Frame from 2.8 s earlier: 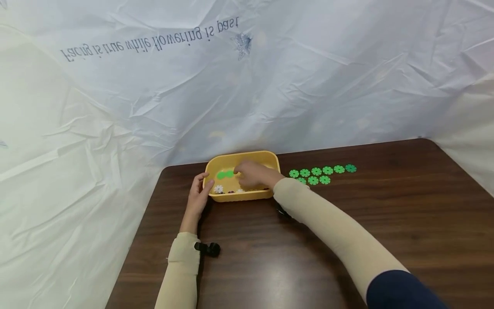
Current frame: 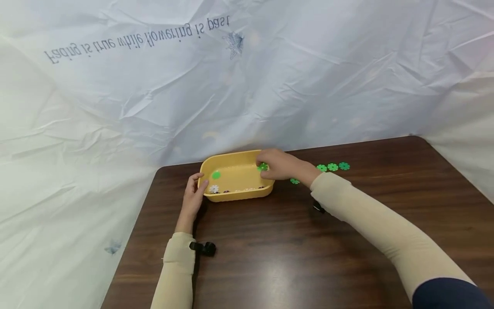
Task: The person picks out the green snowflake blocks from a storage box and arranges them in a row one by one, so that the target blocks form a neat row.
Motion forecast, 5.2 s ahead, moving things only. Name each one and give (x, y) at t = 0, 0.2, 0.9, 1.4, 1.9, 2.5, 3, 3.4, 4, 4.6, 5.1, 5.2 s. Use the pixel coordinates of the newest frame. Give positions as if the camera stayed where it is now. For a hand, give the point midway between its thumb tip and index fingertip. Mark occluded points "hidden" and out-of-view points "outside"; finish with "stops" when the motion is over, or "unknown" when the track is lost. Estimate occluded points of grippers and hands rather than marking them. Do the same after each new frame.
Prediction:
light green snowflake block: (264, 167) (272, 169) (317, 170) (332, 179) stops
right hand: (261, 172) (271, 173) (313, 172) (333, 182) (333, 189) (315, 178) (266, 168) (243, 176) (222, 183) (214, 190) (224, 192) (228, 191)

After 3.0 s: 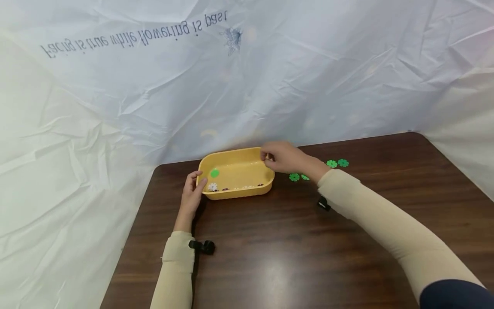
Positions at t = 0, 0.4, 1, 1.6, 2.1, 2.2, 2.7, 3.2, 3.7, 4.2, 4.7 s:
light green snowflake block: (215, 173) (215, 173) (215, 173) (212, 172) hidden hidden hidden hidden (241, 175) (256, 170) (270, 165)
right hand: (266, 163) (244, 170) (222, 176) (214, 183) (225, 184) (228, 183) (237, 179) (240, 180) (243, 179) (256, 176) (268, 171)

